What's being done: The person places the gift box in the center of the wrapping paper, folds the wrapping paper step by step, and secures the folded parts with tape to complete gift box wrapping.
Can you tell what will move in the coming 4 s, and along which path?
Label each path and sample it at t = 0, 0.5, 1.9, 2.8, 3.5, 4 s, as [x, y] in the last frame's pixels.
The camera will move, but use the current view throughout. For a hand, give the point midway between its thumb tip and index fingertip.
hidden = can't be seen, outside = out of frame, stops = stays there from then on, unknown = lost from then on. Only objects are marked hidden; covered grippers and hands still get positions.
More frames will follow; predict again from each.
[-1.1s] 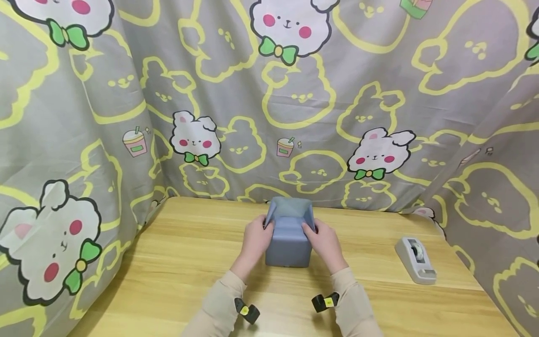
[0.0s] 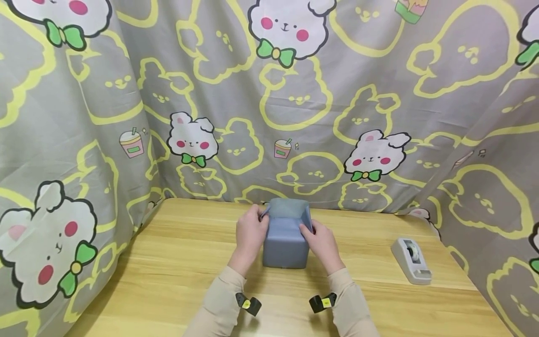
left hand: [265, 217] [267, 208] [267, 217] [274, 226] [277, 224] [282, 225]

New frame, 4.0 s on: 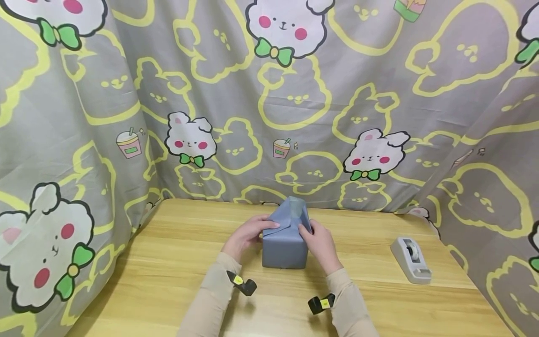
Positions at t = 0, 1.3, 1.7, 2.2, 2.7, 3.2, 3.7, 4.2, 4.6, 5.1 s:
left hand: [281, 225] [281, 222] [285, 215] [285, 210] [278, 225] [276, 225] [275, 226] [275, 226] [275, 224] [282, 226]

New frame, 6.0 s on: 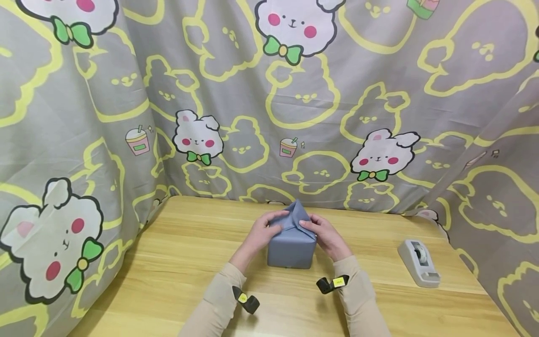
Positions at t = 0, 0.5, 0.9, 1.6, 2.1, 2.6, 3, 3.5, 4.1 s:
right hand: [300, 222] [299, 224] [298, 224] [300, 222] [296, 222] [296, 216] [294, 209] [291, 206] [296, 222]

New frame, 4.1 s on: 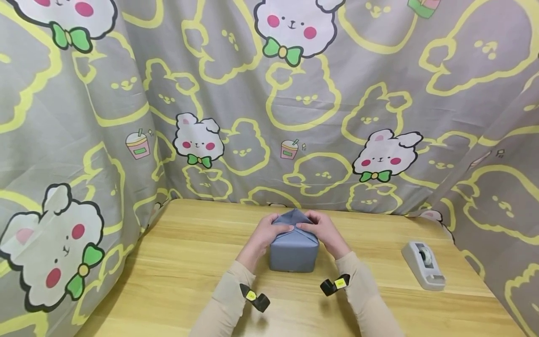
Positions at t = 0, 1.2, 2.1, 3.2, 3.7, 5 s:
left hand: [291, 226] [279, 227] [281, 231] [283, 230] [287, 228] [286, 226]
right hand: [298, 225] [301, 226] [303, 229] [306, 241] [306, 240] [300, 225]

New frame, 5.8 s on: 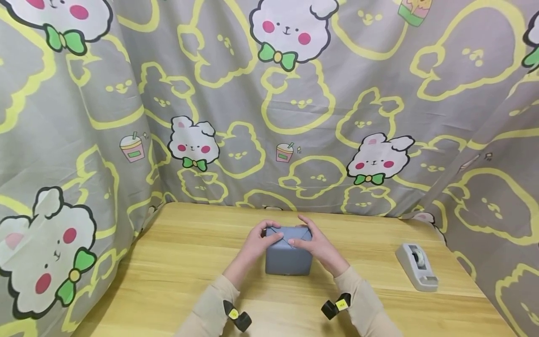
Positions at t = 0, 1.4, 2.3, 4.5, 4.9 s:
piece of clear tape: hidden hidden [426, 272] hidden [407, 268]
right hand: [295, 228] [429, 249] [432, 276] unknown

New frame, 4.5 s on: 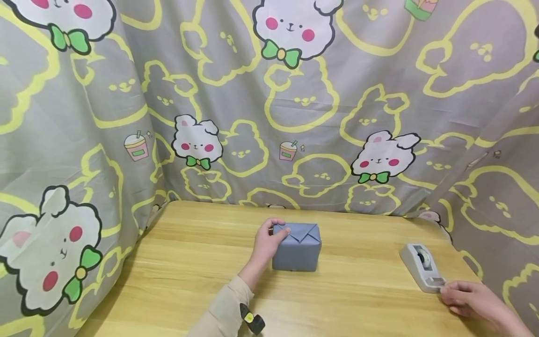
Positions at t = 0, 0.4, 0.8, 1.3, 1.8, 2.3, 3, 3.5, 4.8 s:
piece of clear tape: hidden [412, 267] [336, 251] [302, 240] stops
left hand: [288, 228] [288, 228] [288, 228] [288, 228] [288, 227] [288, 228] [288, 228] [284, 227] [277, 238]

